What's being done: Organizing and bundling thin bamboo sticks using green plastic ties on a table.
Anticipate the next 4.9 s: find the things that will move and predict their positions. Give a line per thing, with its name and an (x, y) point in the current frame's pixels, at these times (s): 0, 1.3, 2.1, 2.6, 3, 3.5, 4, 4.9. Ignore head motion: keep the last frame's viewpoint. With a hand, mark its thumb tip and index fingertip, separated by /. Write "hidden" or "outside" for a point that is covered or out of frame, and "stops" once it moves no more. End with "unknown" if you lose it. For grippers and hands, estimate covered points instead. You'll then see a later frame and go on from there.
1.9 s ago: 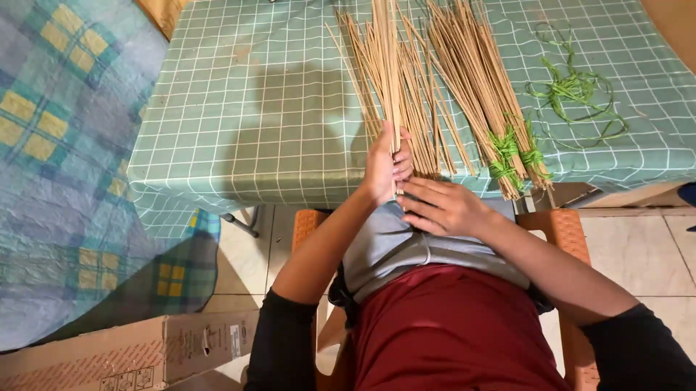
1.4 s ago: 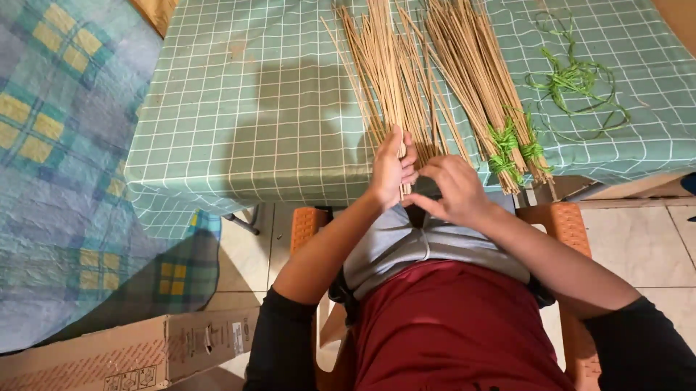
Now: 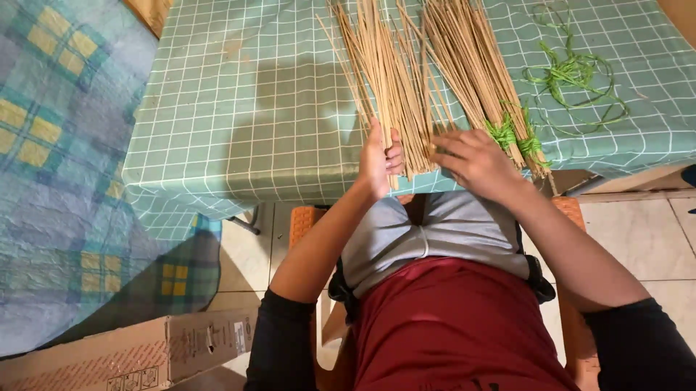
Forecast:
handful of thin bamboo sticks: (380, 78) (383, 79) (385, 75) (375, 78) (376, 79) (382, 80) (386, 77) (406, 77)
left hand: (370, 118)/(396, 139) (379, 117)/(397, 146) (375, 117)/(396, 144) (366, 116)/(387, 142) (369, 116)/(388, 141) (375, 116)/(404, 138) (403, 123)/(409, 150) (392, 123)/(409, 156)
right hand: (441, 159)/(434, 157) (400, 209)/(425, 199) (410, 195)/(432, 188) (431, 170)/(424, 168) (440, 173)/(430, 174) (439, 173)/(434, 171) (398, 210)/(402, 213) (403, 203)/(410, 190)

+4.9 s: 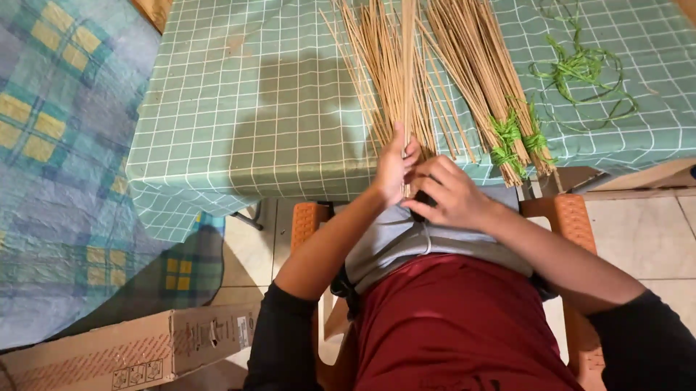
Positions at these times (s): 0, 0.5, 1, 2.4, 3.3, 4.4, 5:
handful of thin bamboo sticks: (408, 74) (448, 78) (448, 79) (392, 81) (403, 79) (407, 79) (393, 75)
left hand: (393, 120)/(410, 154) (421, 141)/(431, 170) (427, 143)/(440, 168) (391, 125)/(410, 139) (407, 123)/(416, 143) (394, 128)/(418, 160) (396, 124)/(415, 148)
right hand: (404, 201)/(411, 188) (480, 96)/(454, 83) (458, 86)/(437, 77) (441, 181)/(436, 170) (413, 196)/(408, 194) (409, 209)/(415, 168) (417, 203)/(421, 159)

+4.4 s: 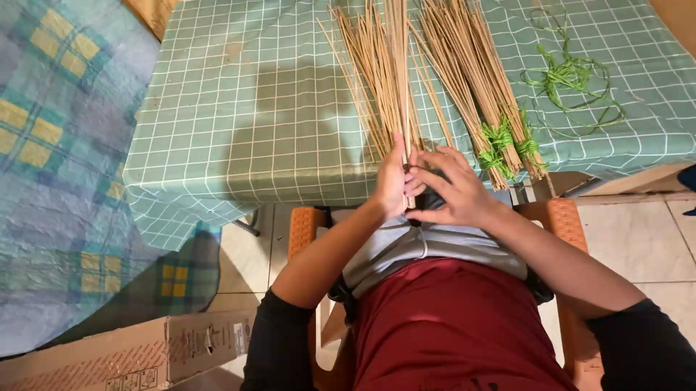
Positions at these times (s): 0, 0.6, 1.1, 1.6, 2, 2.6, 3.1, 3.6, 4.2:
handful of thin bamboo sticks: (402, 85) (389, 81) (374, 82) (372, 80) (384, 83) (380, 82) (382, 81) (368, 83) (371, 79)
single thin bamboo stick: (434, 100) (434, 100) (434, 100) (424, 90) (398, 90) (395, 81) hidden hidden hidden
left hand: (390, 133)/(414, 164) (392, 128)/(410, 152) (376, 125)/(394, 148) (375, 124)/(394, 148) (400, 123)/(420, 137) (398, 126)/(408, 142) (376, 121)/(401, 147) (364, 117)/(385, 140) (365, 116)/(388, 138)
right hand: (405, 212)/(411, 171) (413, 206)/(417, 162) (458, 173)/(445, 151) (451, 159)/(444, 150) (412, 191)/(405, 178) (398, 221)/(397, 200) (399, 205)/(405, 178) (428, 175)/(417, 166) (434, 170)/(426, 160)

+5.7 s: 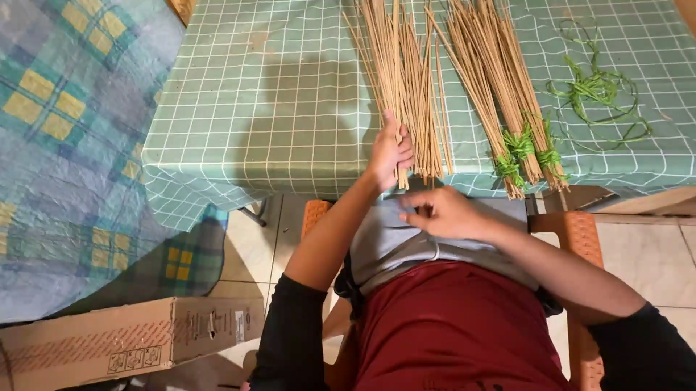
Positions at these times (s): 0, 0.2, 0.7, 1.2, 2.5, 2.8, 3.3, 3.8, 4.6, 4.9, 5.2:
handful of thin bamboo sticks: (388, 78) (382, 78) (388, 77) (390, 78) (400, 70) (400, 69) (400, 64) (412, 61) (396, 73) (392, 76) (389, 77)
single thin bamboo stick: (443, 103) (443, 103) (443, 103) (443, 103) (443, 103) (443, 103) (456, 96) hidden hidden hidden hidden
left hand: (383, 111)/(404, 135) (381, 111)/(404, 134) (376, 113)/(405, 134) (378, 115)/(409, 137) (377, 111)/(411, 136) (378, 112)/(411, 136) (380, 112)/(411, 137) (426, 117)/(421, 135) (411, 116)/(407, 139) (407, 115)/(408, 141) (405, 115)/(407, 141)
right hand: (405, 218)/(397, 208) (404, 223)/(395, 212) (408, 210)/(402, 194) (409, 221)/(398, 204) (453, 182)/(429, 169) (447, 177)/(441, 178) (473, 164)/(463, 157) (426, 185)/(420, 170) (417, 207)/(435, 224) (413, 205)/(429, 219) (409, 216)/(407, 208)

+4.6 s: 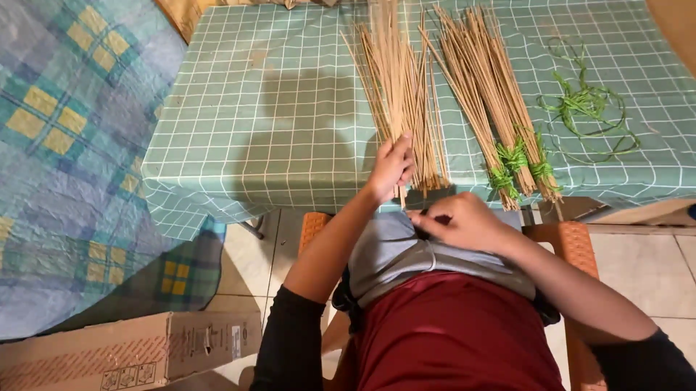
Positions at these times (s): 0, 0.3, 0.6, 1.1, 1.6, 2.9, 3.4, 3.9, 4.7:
left hand: (407, 130)/(403, 152) (402, 129)/(404, 154) (401, 128)/(403, 154) (404, 129)/(406, 153) (401, 127)/(406, 152) (375, 127)/(407, 145) (367, 127)/(405, 144) (371, 126)/(406, 145) (384, 123)/(408, 145)
right hand: (414, 218)/(431, 235) (410, 216)/(425, 230) (406, 227)/(404, 219) (410, 218)/(421, 223) (410, 224)/(421, 232) (406, 225)/(396, 195) (439, 193)/(418, 182) (433, 194)/(427, 193) (428, 201)/(421, 202)

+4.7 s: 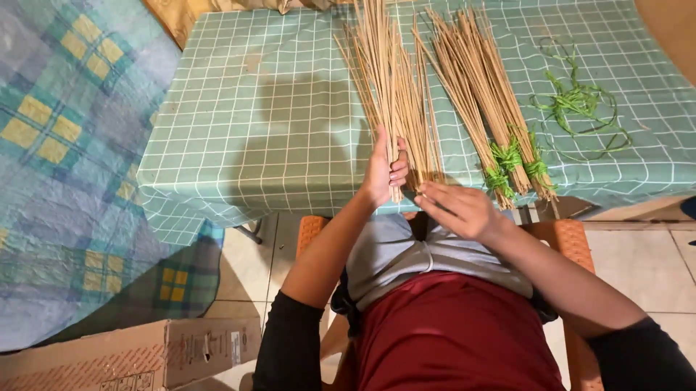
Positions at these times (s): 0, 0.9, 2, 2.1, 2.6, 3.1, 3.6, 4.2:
handful of thin bamboo sticks: (385, 92) (387, 92) (383, 94) (376, 93) (367, 95) (370, 94) (377, 94) (378, 94)
left hand: (379, 125)/(404, 147) (420, 144)/(410, 147) (376, 125)/(399, 147) (373, 125)/(397, 146) (371, 127)/(393, 145) (371, 128)/(394, 145) (373, 128)/(399, 147) (367, 127)/(397, 147)
right hand: (425, 201)/(418, 203) (417, 206)/(415, 204) (406, 215)/(411, 213) (406, 213)/(414, 215) (406, 213)/(404, 202) (404, 215)/(410, 217) (431, 196)/(429, 191) (448, 183)/(442, 179)

